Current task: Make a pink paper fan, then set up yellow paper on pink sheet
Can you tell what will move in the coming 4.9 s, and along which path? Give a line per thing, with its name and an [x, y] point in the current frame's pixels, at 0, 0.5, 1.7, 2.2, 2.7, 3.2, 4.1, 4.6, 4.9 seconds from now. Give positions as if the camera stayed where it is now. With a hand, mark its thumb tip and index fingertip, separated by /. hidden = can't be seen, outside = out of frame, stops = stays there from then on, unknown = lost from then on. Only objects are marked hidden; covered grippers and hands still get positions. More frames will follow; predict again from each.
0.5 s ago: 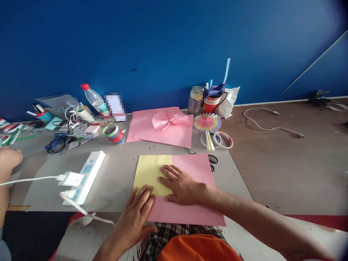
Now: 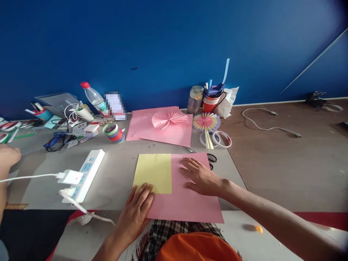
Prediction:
left hand: [146, 208]/[155, 194] [141, 207]/[156, 194] [152, 147]/[153, 145] [145, 151]/[147, 151] [146, 155]/[147, 153] stops
right hand: [184, 185]/[179, 171] [202, 177]/[195, 171] [174, 181]/[169, 174] [175, 180]/[170, 174] [174, 181]/[170, 174] [195, 164]/[189, 159] [207, 159]/[200, 154] [167, 175]/[162, 164] [161, 184]/[157, 169]

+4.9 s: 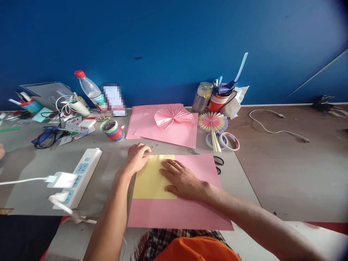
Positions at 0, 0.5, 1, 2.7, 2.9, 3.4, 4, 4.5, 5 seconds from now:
left hand: [149, 156]/[149, 153] [142, 153]/[145, 151] [138, 160]/[138, 159] [148, 160]/[140, 167] [146, 158]/[136, 166] stops

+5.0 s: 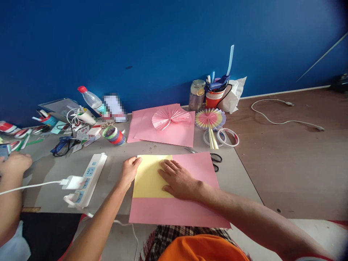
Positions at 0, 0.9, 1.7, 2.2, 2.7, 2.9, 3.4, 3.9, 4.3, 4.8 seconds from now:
right hand: [163, 188]/[160, 172] [171, 172]/[174, 171] [163, 197]/[157, 176] [164, 198]/[157, 177] stops

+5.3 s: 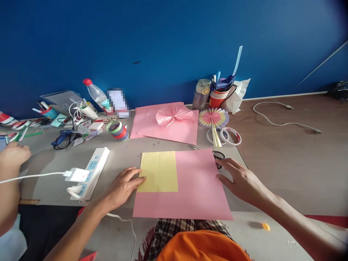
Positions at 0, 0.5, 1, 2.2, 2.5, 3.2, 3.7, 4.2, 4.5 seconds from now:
white tape roll with red inner core: [231, 136] [231, 136] [231, 136] [231, 136] [231, 136] [231, 136] [231, 136] [235, 123] [239, 111]
left hand: [134, 182]/[145, 179] [134, 182]/[146, 179] [132, 181]/[144, 179] [159, 171]/[164, 160] [162, 174]/[163, 160] [162, 174]/[164, 161] [160, 163]/[164, 155] [166, 154]/[169, 149] [166, 149]/[169, 145]
right hand: [218, 174]/[215, 163] [219, 174]/[213, 159] [214, 168]/[209, 156] [164, 190]/[160, 172] [170, 192]/[163, 173] [175, 171]/[172, 161] [202, 144]/[195, 140] unknown

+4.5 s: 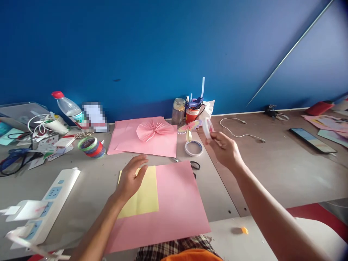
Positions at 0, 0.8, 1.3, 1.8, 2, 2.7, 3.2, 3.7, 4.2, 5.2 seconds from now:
white tape roll with red inner core: [207, 129] [157, 169] [158, 167] [164, 151] [163, 152] [166, 150] [165, 151] [165, 151] [165, 151] [162, 154]
left hand: [146, 166]/[149, 161] [150, 169]/[152, 173] [151, 168]/[154, 169] [157, 169]/[155, 151] [157, 169]/[154, 151] [156, 169]/[159, 155] [154, 168]/[160, 170] [151, 167]/[158, 157] [149, 165]/[155, 166] [154, 164]/[153, 165]
right hand: [207, 143]/[204, 144] [163, 168]/[162, 171] [164, 166]/[164, 168] [162, 161]/[161, 164] [161, 161]/[160, 164] [163, 160]/[162, 163] [162, 160]/[161, 164] [161, 161]/[161, 165] [161, 161]/[161, 164] [159, 165]/[160, 168]

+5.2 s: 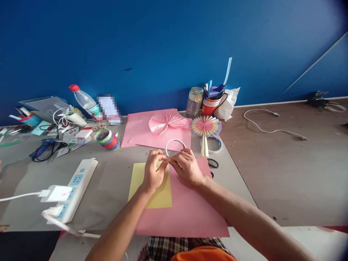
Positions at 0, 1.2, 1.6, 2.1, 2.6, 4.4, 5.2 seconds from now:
yellow square paper: [151, 186] [151, 186] [151, 186] [151, 186] [151, 184] [145, 183] [118, 172]
white tape roll with red inner core: [176, 149] [174, 148] [179, 147] [125, 167] [118, 173] [103, 200] [99, 199]
left hand: [167, 160]/[166, 160] [158, 158]/[160, 158] [155, 155]/[156, 156] [101, 150]/[100, 149] [103, 162]/[106, 160] [71, 193]/[74, 190] [50, 200]/[50, 195]
right hand: [172, 160]/[173, 164] [177, 160]/[173, 160] [176, 157]/[176, 158] [172, 167]/[168, 161] [167, 163]/[166, 162] [159, 187]/[160, 188] [127, 198]/[121, 169]

